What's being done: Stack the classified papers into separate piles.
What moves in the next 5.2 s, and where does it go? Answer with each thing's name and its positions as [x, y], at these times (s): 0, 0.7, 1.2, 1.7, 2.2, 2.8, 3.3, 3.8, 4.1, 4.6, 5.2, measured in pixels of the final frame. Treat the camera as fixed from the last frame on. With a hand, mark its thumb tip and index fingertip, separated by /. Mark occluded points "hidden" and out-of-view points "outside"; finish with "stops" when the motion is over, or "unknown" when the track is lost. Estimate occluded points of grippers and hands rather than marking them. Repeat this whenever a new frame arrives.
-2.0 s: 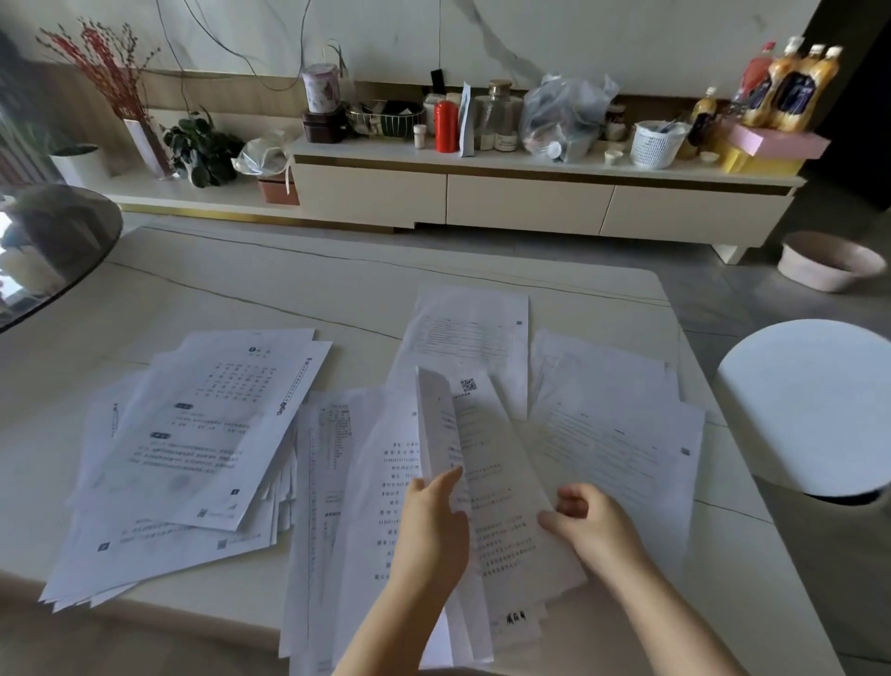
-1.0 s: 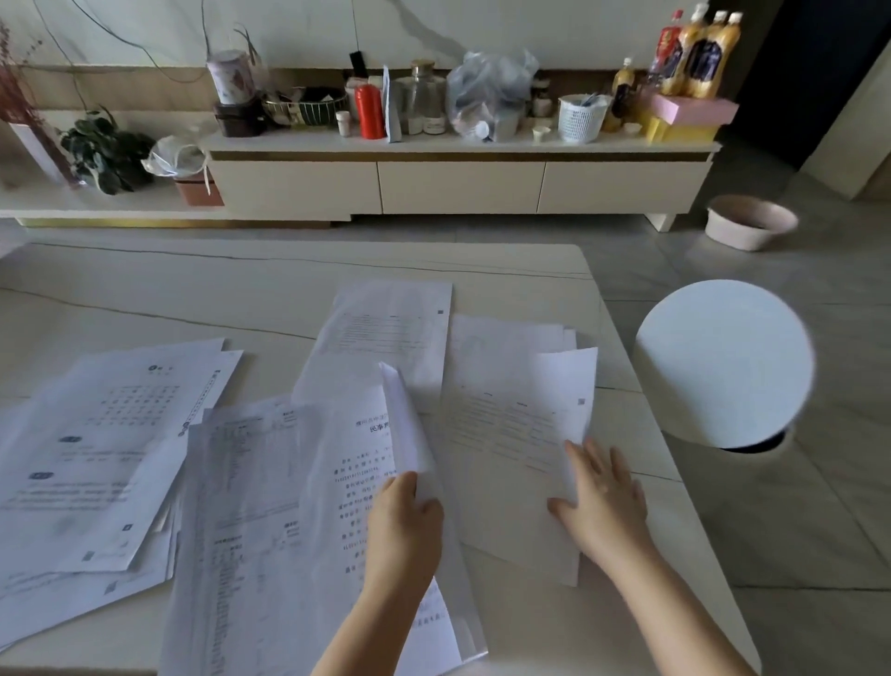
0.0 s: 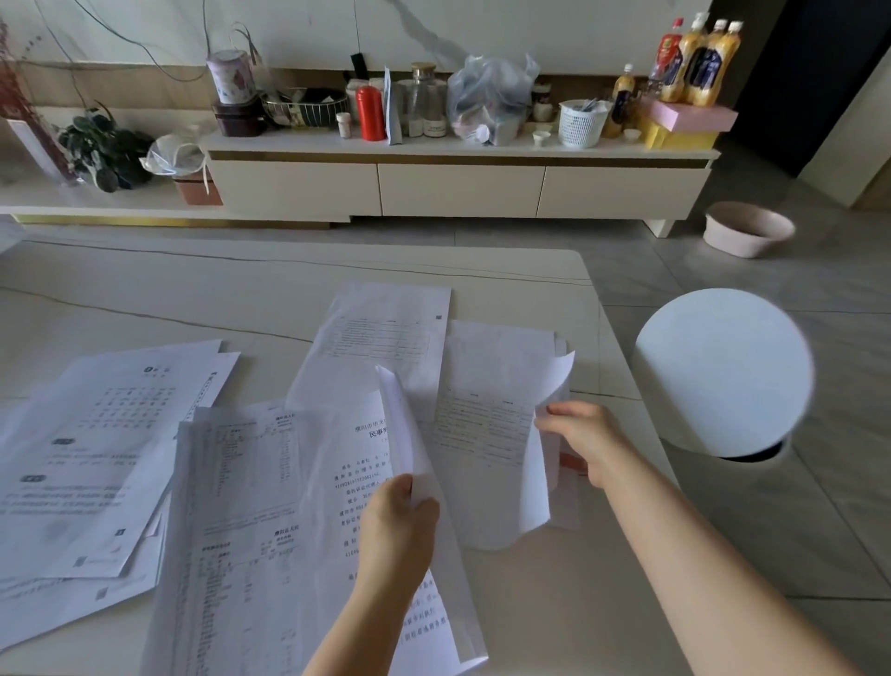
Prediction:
stack of text documents with bold title: [348, 532] [332, 542] [309, 538] [247, 548] [277, 544] [285, 537] [281, 527] [289, 554] [309, 547] stops
printed form sheet with QR code: [494, 432] [444, 484] [444, 484] [444, 484] [444, 484] [444, 484] [444, 484] [444, 484] [444, 484] [578, 429] [479, 407]
sheet printed with a large table: [561, 418] [556, 324] [454, 370] [395, 508] [357, 534] hidden hidden hidden hidden hidden hidden
printed text sheet with QR code: [379, 343] [379, 343] [379, 343] [379, 343] [379, 343] [379, 343] [379, 341] [434, 428] [413, 399] [486, 443] [476, 422]
left hand: [422, 511]/[427, 505] [408, 505]/[416, 501] [339, 505]/[318, 446] [191, 520]/[141, 423] [321, 498]/[342, 484] [341, 519]/[340, 428] [348, 506]/[364, 457] [429, 503]/[429, 442] [400, 471]/[416, 495] [486, 521]/[431, 434] [415, 462]/[398, 423]
right hand: [534, 421]/[542, 406] [611, 379]/[598, 350] [554, 324]/[525, 286] [530, 533]/[510, 490] [416, 542]/[384, 528] [444, 430]/[444, 416] [433, 382]/[437, 395] [507, 476]/[500, 505] [553, 508]/[572, 489] [580, 499]/[567, 496] [571, 485]/[596, 459]

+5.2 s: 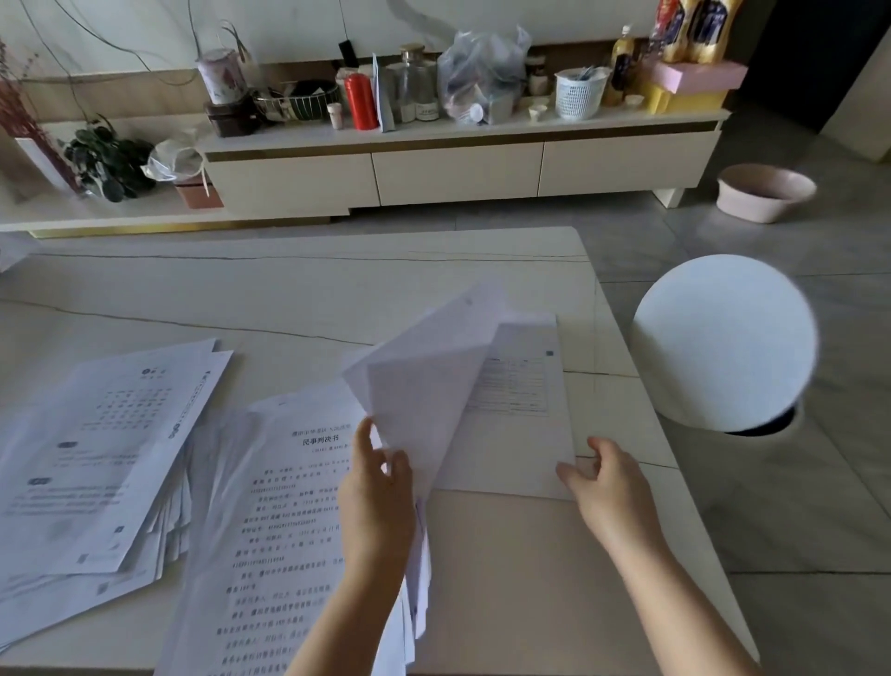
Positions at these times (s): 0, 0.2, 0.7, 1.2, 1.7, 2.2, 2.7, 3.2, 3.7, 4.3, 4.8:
printed form sheet with QR code: [432, 390] [425, 386] [505, 363] [524, 399] [529, 409] [520, 433] hidden hidden hidden hidden hidden
printed text sheet with QR code: [454, 408] [450, 401] [438, 380] [446, 401] [448, 410] [438, 452] hidden hidden hidden hidden hidden
printed form sheet with QR code: [515, 404] [505, 410] [546, 419] [565, 448] [606, 430] [684, 309] [524, 436] [537, 440] [582, 388] [633, 403] [563, 383]
left hand: [396, 450]/[380, 412] [399, 445]/[346, 385] [510, 470]/[493, 437] [495, 453]/[482, 484] [498, 460]/[474, 492] [528, 531]/[491, 433] [469, 485]/[467, 450] [477, 533]/[489, 481] [469, 462]/[402, 400] [530, 402]/[505, 367] [500, 432]/[495, 418]
right hand: [560, 467]/[588, 440] [532, 472]/[569, 437] [574, 446]/[589, 472] [608, 466]/[599, 468] [703, 438]/[683, 420] [826, 351]/[823, 322] [613, 463]/[608, 473] [568, 429]/[585, 427] [628, 389]/[629, 353] [683, 429]/[680, 374] [623, 453]/[628, 435]

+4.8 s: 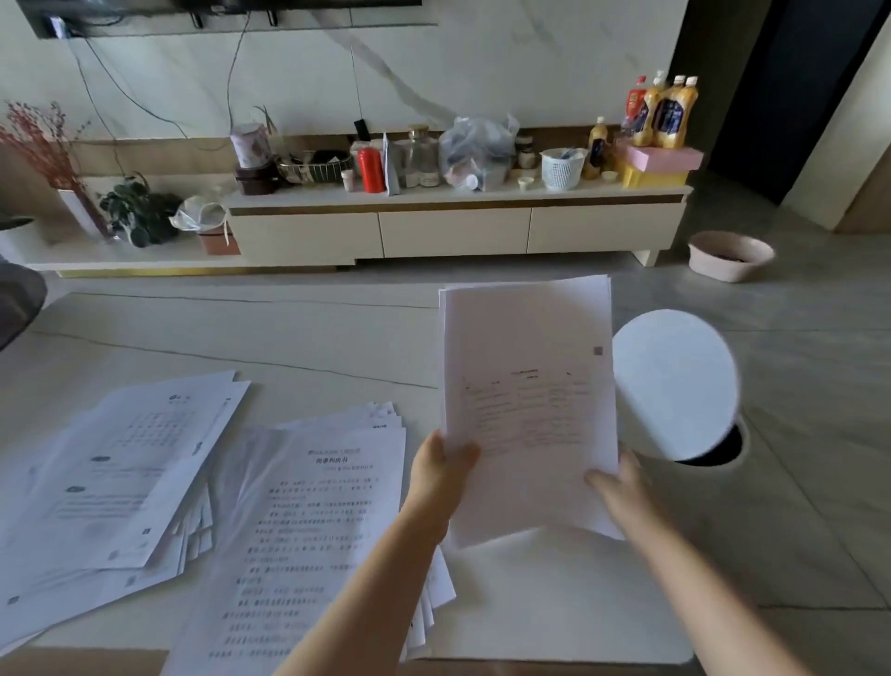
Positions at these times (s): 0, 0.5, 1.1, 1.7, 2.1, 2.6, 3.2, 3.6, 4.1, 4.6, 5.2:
stack of text documents with bold title: [313, 537] [313, 537] [311, 544] [321, 532] [314, 540] [318, 537] [324, 539] [306, 533] [309, 529] [323, 521] [324, 521]
printed form sheet with QR code: [529, 411] [495, 442] [422, 433] [408, 445] [431, 430] [444, 425] [461, 417] [475, 415] [480, 410] [483, 414] [477, 410]
left hand: [476, 449]/[472, 438] [366, 658]/[379, 565] [332, 571]/[329, 565] [363, 613]/[351, 559] [301, 560]/[299, 561] [368, 617]/[368, 593] [301, 553]/[272, 588] [200, 497]/[191, 450] [385, 616]/[365, 559] [375, 599]/[372, 616] [326, 542]/[319, 543]
right hand: [577, 470]/[583, 456] [529, 504]/[527, 498] [467, 471]/[464, 475] [461, 483]/[455, 479] [476, 475]/[470, 472] [489, 474]/[484, 474] [504, 473]/[497, 469] [511, 471]/[508, 466] [518, 471]/[515, 473] stops

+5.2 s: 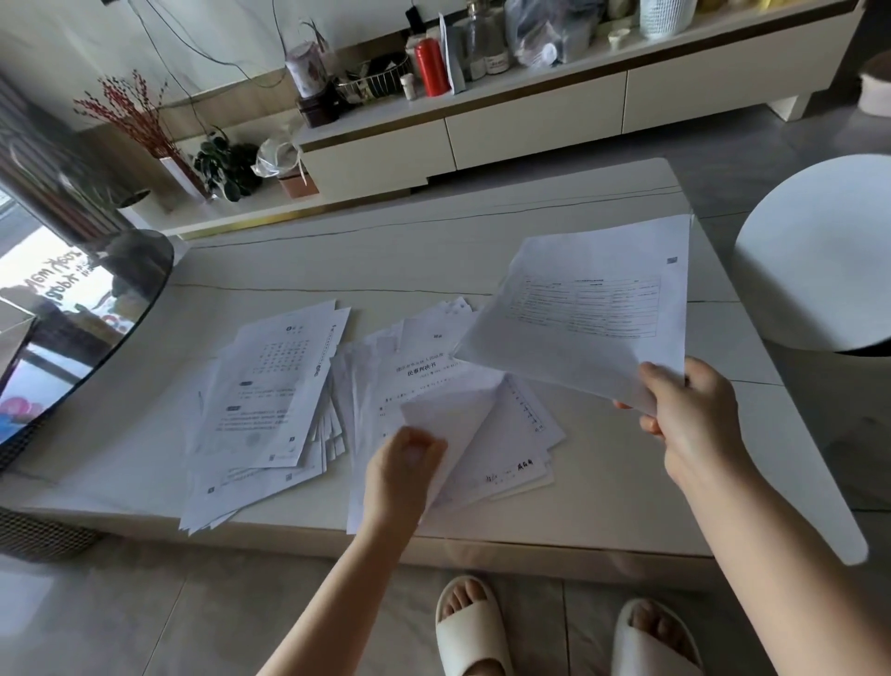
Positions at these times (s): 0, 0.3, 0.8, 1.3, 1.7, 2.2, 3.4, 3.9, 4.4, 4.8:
stack of text documents with bold title: [439, 425] [404, 409] [404, 415] [397, 421] [388, 420] [407, 423] [392, 412] [412, 411] [412, 416] [406, 420]
printed form sheet with QR code: [588, 307] [543, 326] [496, 433] hidden hidden hidden hidden hidden hidden hidden
left hand: [443, 444]/[437, 444] [302, 378]/[293, 329] [433, 467]/[478, 413] [424, 417]/[431, 412] [393, 418]/[388, 384] [404, 435]/[417, 407] [422, 386]/[407, 418] [413, 413]/[425, 399] [405, 403]/[398, 425] [401, 415]/[388, 435]
right hand: [646, 367]/[640, 365] [610, 373]/[607, 381] [499, 391]/[501, 406] [472, 431]/[456, 394] [419, 452]/[401, 415] [496, 424]/[512, 430] [454, 398]/[421, 418] [478, 402]/[501, 419] [451, 391]/[480, 393] [486, 407]/[495, 423]

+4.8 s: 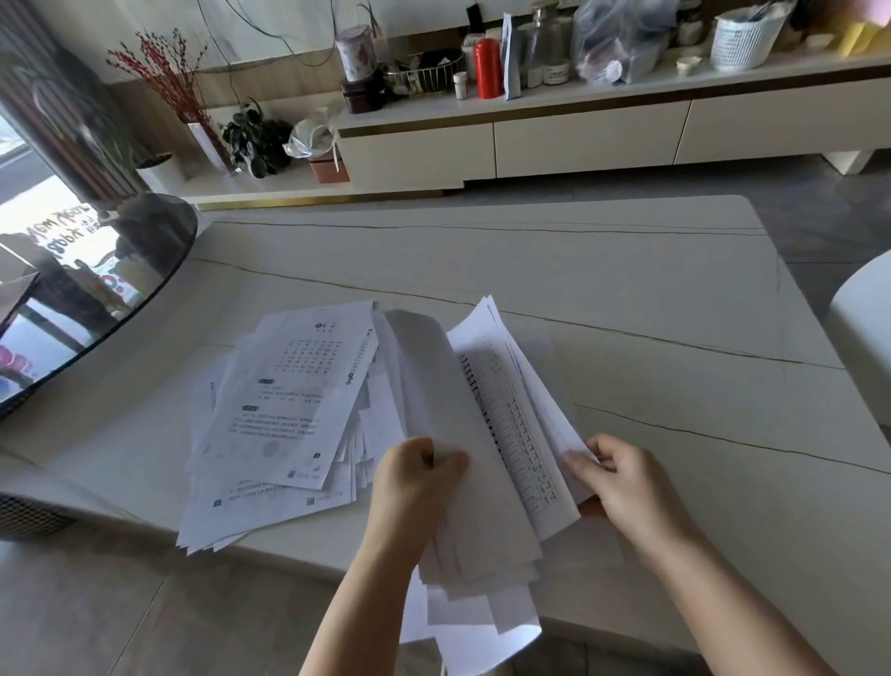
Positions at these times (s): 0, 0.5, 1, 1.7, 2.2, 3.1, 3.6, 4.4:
stack of text documents with bold title: [466, 460] [466, 475] [469, 474] [469, 470] [478, 471] [498, 500] [552, 465] [709, 432]
left hand: [463, 455]/[447, 479] [506, 441]/[494, 485] [487, 443]/[463, 480] [494, 446]/[492, 466] [482, 415]/[467, 458] [453, 482]/[452, 441] [438, 444]/[365, 421] [603, 428]/[553, 380]
right hand: [561, 457]/[569, 477] [544, 479]/[517, 463] [549, 448]/[549, 475] [518, 463]/[501, 483] [529, 457]/[492, 469] [554, 458]/[567, 458] [605, 446]/[600, 417] [810, 407]/[830, 335]

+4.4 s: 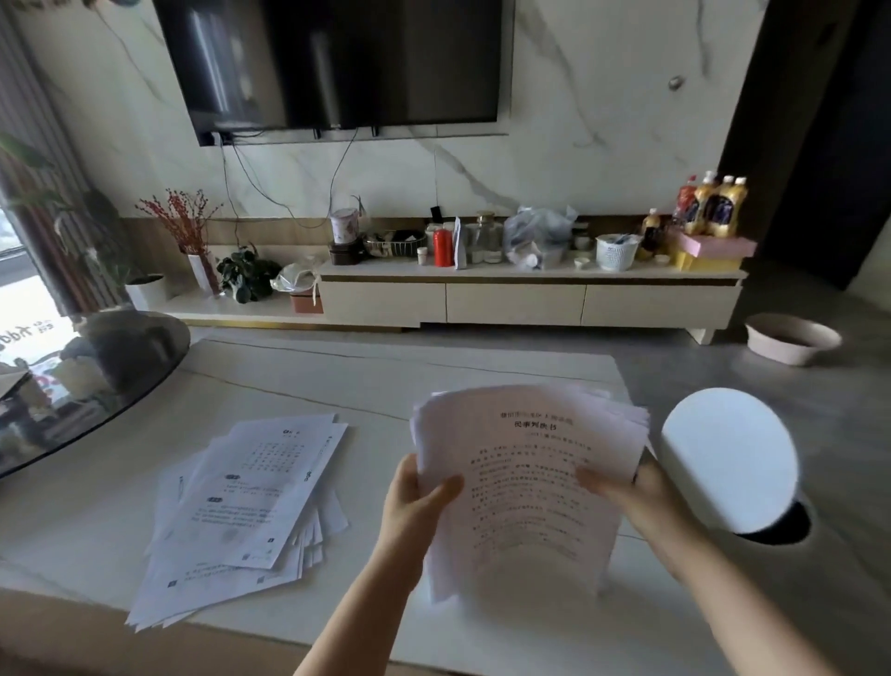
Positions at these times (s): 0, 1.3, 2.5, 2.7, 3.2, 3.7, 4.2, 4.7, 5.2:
stack of text documents with bold title: [526, 488] [535, 482] [543, 486] [541, 477] [542, 470] [556, 493] [575, 468] stops
left hand: [470, 483]/[449, 459] [465, 450]/[459, 449] [483, 471]/[481, 457] [479, 475]/[476, 462] [494, 471]/[494, 474] [492, 481]/[474, 471] [351, 557]/[356, 561] [121, 611]/[134, 615] [183, 507]/[150, 500]
right hand: [573, 474]/[578, 436] [611, 440]/[610, 440] [595, 507]/[590, 480] [595, 506]/[592, 482] [599, 485]/[606, 474] [587, 491]/[600, 485] [451, 551]/[446, 548] [271, 563]/[269, 565] [318, 469]/[338, 475]

